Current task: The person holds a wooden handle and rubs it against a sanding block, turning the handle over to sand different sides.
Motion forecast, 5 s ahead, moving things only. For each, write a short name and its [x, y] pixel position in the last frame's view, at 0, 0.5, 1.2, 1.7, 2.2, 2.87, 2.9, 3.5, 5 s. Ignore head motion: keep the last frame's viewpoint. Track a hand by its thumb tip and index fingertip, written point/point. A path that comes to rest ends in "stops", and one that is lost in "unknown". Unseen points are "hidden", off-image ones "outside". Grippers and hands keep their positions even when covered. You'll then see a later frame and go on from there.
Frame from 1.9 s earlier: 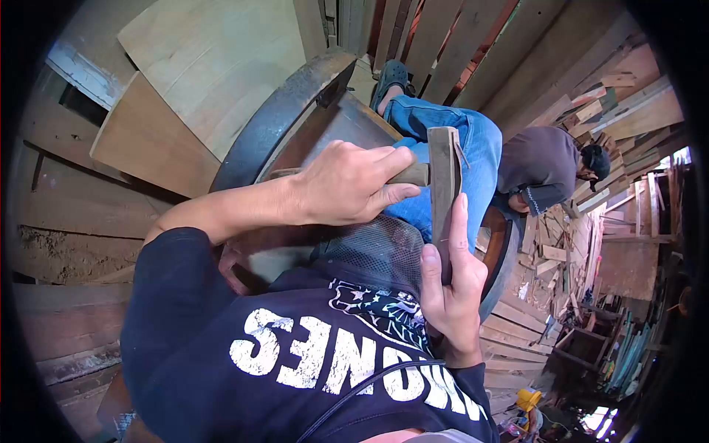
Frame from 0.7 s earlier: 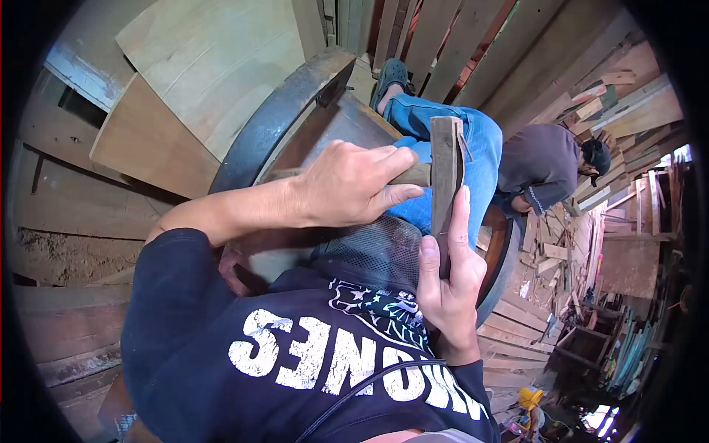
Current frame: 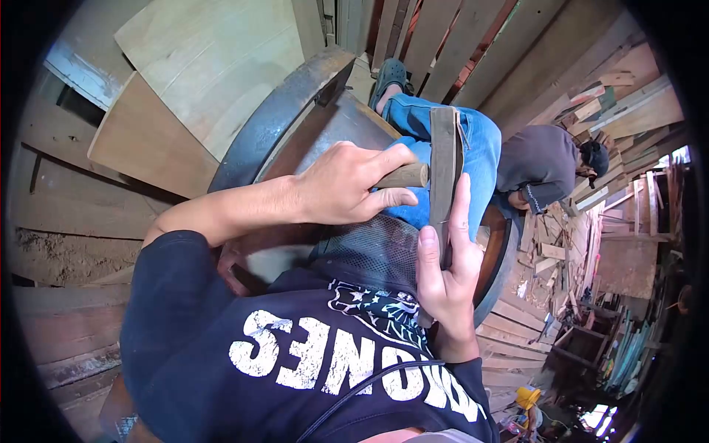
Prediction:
round wooden handle: [397, 176] [398, 185] [398, 174] [397, 172] [397, 182] [397, 176] [396, 176] [398, 177] [392, 151]
long sanding block with sandpaper: [443, 197] [437, 199] [442, 201] [442, 201] [444, 197] [459, 198] [456, 199] [438, 199] [463, 189]
left hand: [412, 200]/[405, 169] [407, 202]/[400, 180] [411, 197]/[407, 162] [411, 195]/[403, 164] [414, 203]/[400, 175] [411, 197]/[402, 184] [410, 196]/[401, 184] [412, 193]/[399, 185] [411, 168]/[405, 157]
right hand: [425, 232]/[452, 181] [422, 230]/[449, 179] [425, 235]/[453, 184] [425, 236]/[453, 185] [424, 232]/[454, 180] [446, 231]/[479, 180] [443, 234]/[474, 182] [421, 235]/[446, 184] [442, 223]/[475, 173]

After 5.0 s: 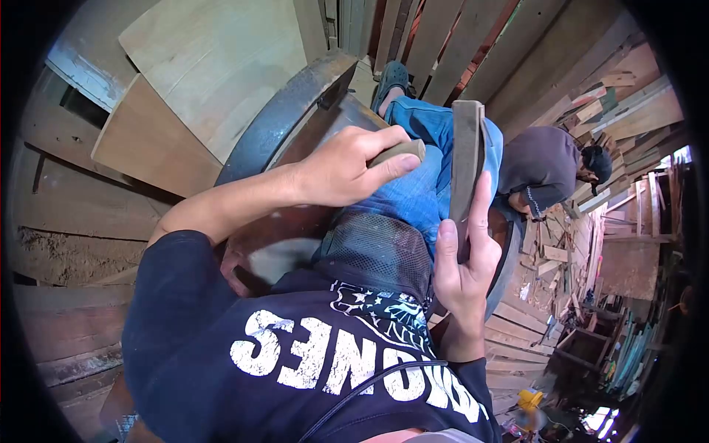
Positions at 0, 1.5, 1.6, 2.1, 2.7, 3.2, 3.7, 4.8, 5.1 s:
round wooden handle: [393, 153] [390, 168] [389, 167] [392, 171] [392, 172] [392, 169] [394, 174] [394, 178] [392, 167]
long sanding block with sandpaper: [464, 190] [441, 196] [440, 197] [440, 198] [440, 202] [439, 202] [440, 201] [439, 211] [438, 210]
left hand: [412, 169]/[406, 158] [414, 187]/[418, 154] [413, 185]/[417, 154] [418, 192]/[421, 165] [411, 190]/[418, 164] [413, 189]/[418, 160] [416, 196]/[422, 169] [411, 199]/[419, 166] [411, 186]/[417, 151]
right hand: [443, 224]/[476, 174] [431, 223]/[455, 169] [428, 223]/[453, 168] [428, 223]/[453, 173] [429, 229]/[454, 177] [425, 229]/[451, 177] [428, 224]/[457, 174] [438, 224]/[457, 174] [437, 225]/[458, 173]

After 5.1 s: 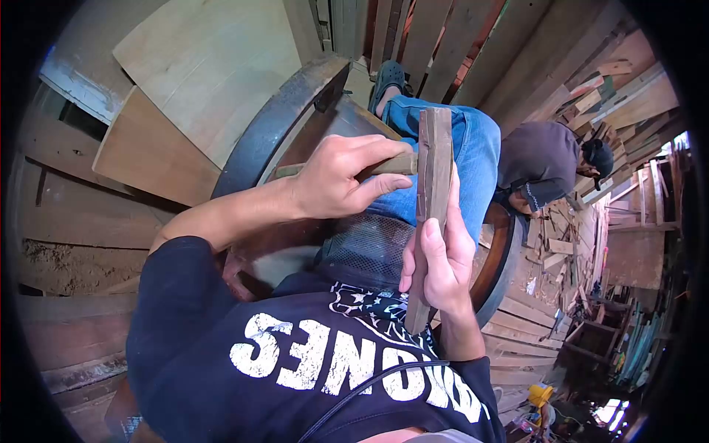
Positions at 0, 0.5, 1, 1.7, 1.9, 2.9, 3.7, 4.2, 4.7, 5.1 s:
round wooden handle: [384, 166] [385, 170] [384, 160] [395, 174] [396, 174] [398, 172] [395, 178] [395, 178] [394, 158] [394, 170]
left hand: [404, 184]/[409, 149] [408, 188]/[412, 155] [396, 167]/[402, 168] [400, 170]/[384, 195] [401, 171]/[383, 191] [406, 189]/[387, 194] [406, 196]/[394, 199] [404, 185]/[388, 194] [390, 156]/[382, 182] [390, 166]/[409, 176]
right hand: [431, 223]/[451, 169] [433, 219]/[455, 165] [432, 228]/[454, 168] [427, 235]/[447, 172] [427, 237]/[446, 176] unknown

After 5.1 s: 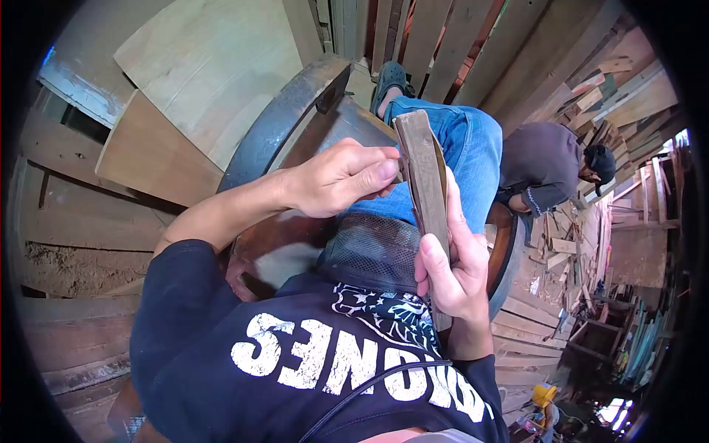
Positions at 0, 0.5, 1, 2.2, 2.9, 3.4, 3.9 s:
round wooden handle: [394, 171] [387, 178] [385, 172] [390, 147] [376, 150] [372, 139] [371, 136]
long sanding block with sandpaper: [430, 208] [438, 213] [439, 212] [432, 215] [491, 207] [419, 195] [445, 180]
left hand: [391, 167]/[410, 176] [400, 187]/[391, 188] [402, 196]/[416, 167] [407, 165]/[412, 141] [382, 161]/[379, 146] [379, 150]/[373, 133] [376, 149]/[368, 134]
right hand: [424, 238]/[442, 174] [430, 238]/[448, 177] [433, 239]/[451, 179] [392, 283]/[393, 255] [454, 237]/[463, 208] [423, 232]/[429, 216] [441, 232]/[453, 209]

